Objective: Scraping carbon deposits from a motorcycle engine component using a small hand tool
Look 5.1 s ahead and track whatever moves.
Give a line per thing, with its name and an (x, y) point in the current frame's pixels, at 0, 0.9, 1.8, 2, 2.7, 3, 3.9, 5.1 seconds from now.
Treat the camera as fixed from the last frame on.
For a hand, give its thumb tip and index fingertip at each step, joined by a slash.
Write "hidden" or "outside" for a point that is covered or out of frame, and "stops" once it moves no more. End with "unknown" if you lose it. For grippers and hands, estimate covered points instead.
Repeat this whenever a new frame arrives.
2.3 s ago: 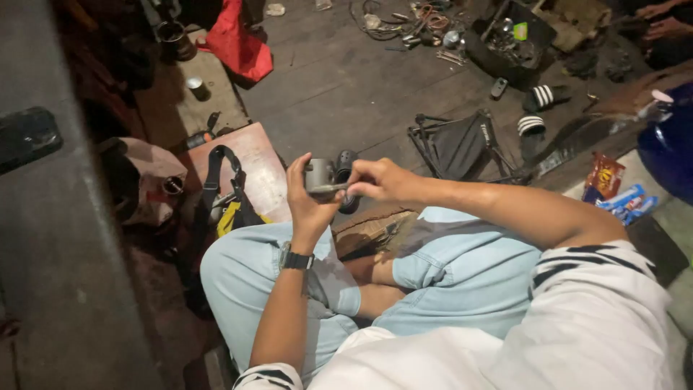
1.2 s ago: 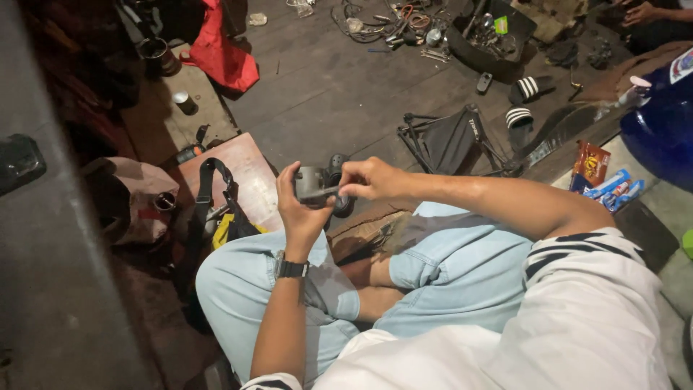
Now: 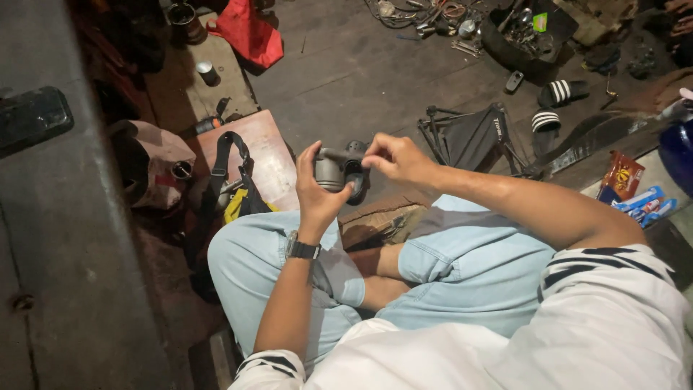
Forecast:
small flat scraping tool: (346, 156) (347, 154) (347, 172) (349, 163) (349, 166) (348, 155) (347, 176) (349, 154)
right hand: (365, 163)/(369, 159) (367, 159)/(370, 155) (362, 177)/(367, 172) (363, 171)/(368, 167) (365, 173)/(368, 169) (368, 164)/(371, 159) (363, 180)/(368, 175) (369, 159)/(373, 155)

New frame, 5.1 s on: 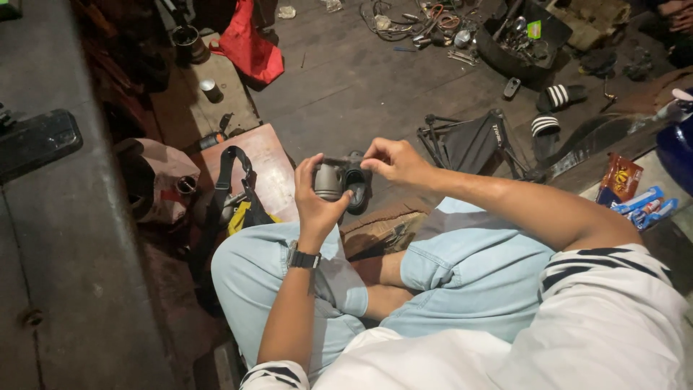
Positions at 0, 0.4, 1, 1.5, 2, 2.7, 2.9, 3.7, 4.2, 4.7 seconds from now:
small flat scraping tool: (344, 163) (347, 162) (344, 181) (347, 181) (344, 176) (340, 169) (342, 185) (341, 169) (342, 180) (342, 171)
right hand: (363, 166)/(367, 162) (366, 166)/(370, 163) (358, 186)/(363, 180) (364, 185)/(367, 179) (361, 180)/(364, 177) (359, 174)/(362, 171) (358, 189)/(361, 184) (359, 174)/(363, 168) (358, 185)/(361, 180) (359, 177)/(361, 174)

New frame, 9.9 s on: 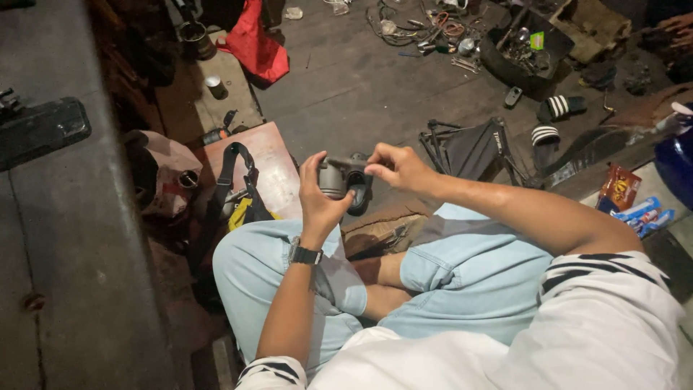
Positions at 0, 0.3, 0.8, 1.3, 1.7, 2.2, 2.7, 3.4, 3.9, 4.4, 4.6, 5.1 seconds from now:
small flat scraping tool: (350, 163) (348, 161) (346, 176) (346, 167) (349, 161) (346, 179) (346, 168) (349, 163) (347, 169) (347, 177) (349, 170) (347, 181)
right hand: (367, 172)/(371, 168) (366, 166)/(371, 164) (360, 183)/(364, 181) (362, 173)/(367, 171) (368, 167)/(373, 162) (362, 185)/(367, 181) (364, 174)/(369, 169) (366, 168)/(371, 163) (365, 177)/(370, 173) (364, 182)/(370, 179) (365, 179)/(369, 173) (363, 185)/(368, 181)

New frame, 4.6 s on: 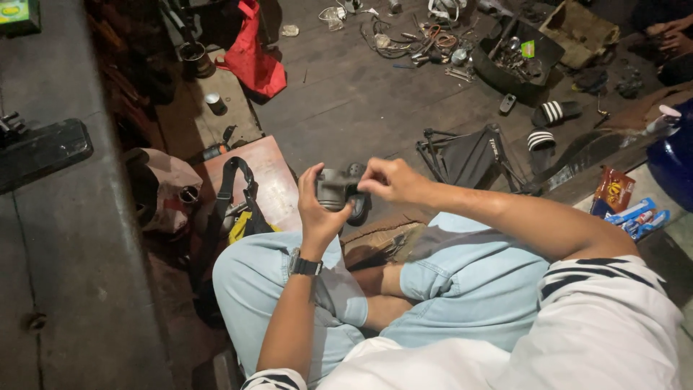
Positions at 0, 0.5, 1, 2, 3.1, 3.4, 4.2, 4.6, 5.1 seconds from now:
grey metal piston: (331, 190) (332, 188) (330, 189) (330, 189) (332, 190) (333, 189) (335, 191) (340, 194) (351, 201)
small flat scraping tool: (345, 181) (343, 191) (345, 174) (347, 170) (348, 173) (349, 167) (348, 195) (354, 195) (365, 187)
left hand: (351, 201)/(322, 162) (353, 202)/(322, 161) (351, 202)/(322, 161) (352, 202)/(323, 162) (353, 203)/(323, 162) (353, 204)/(323, 163) (354, 206)/(328, 164) (357, 210)/(334, 165) (365, 219)/(352, 172)
right hand: (362, 189)/(365, 183) (359, 195)/(364, 191) (362, 181)/(367, 176) (365, 176)/(369, 172) (365, 183)/(369, 177) (366, 175)/(370, 168) (364, 196)/(368, 191) (367, 190)/(369, 187) (379, 176)/(384, 178)

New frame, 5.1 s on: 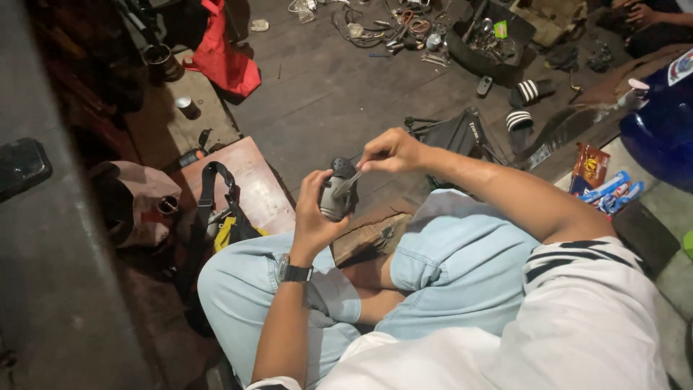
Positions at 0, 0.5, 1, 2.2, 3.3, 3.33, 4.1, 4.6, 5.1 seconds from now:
grey metal piston: (335, 198) (343, 197) (341, 197) (333, 197) (315, 191) stops
small flat scraping tool: (348, 183) (363, 182) (350, 182) (344, 172) (330, 166) (330, 169) (331, 173) (332, 181) (328, 185)
left hand: (351, 215)/(333, 168) (356, 217)/(342, 169) (353, 216)/(339, 171) (346, 214)/(331, 167) (337, 205)/(302, 166) stops
right hand: (361, 170)/(366, 172) (373, 170)/(371, 168) (356, 179)/(356, 174) (357, 161)/(357, 156) (348, 168)/(350, 167) (349, 170)/(350, 168) (351, 176)/(352, 171) (347, 185)/(353, 181) (343, 188)/(347, 184)

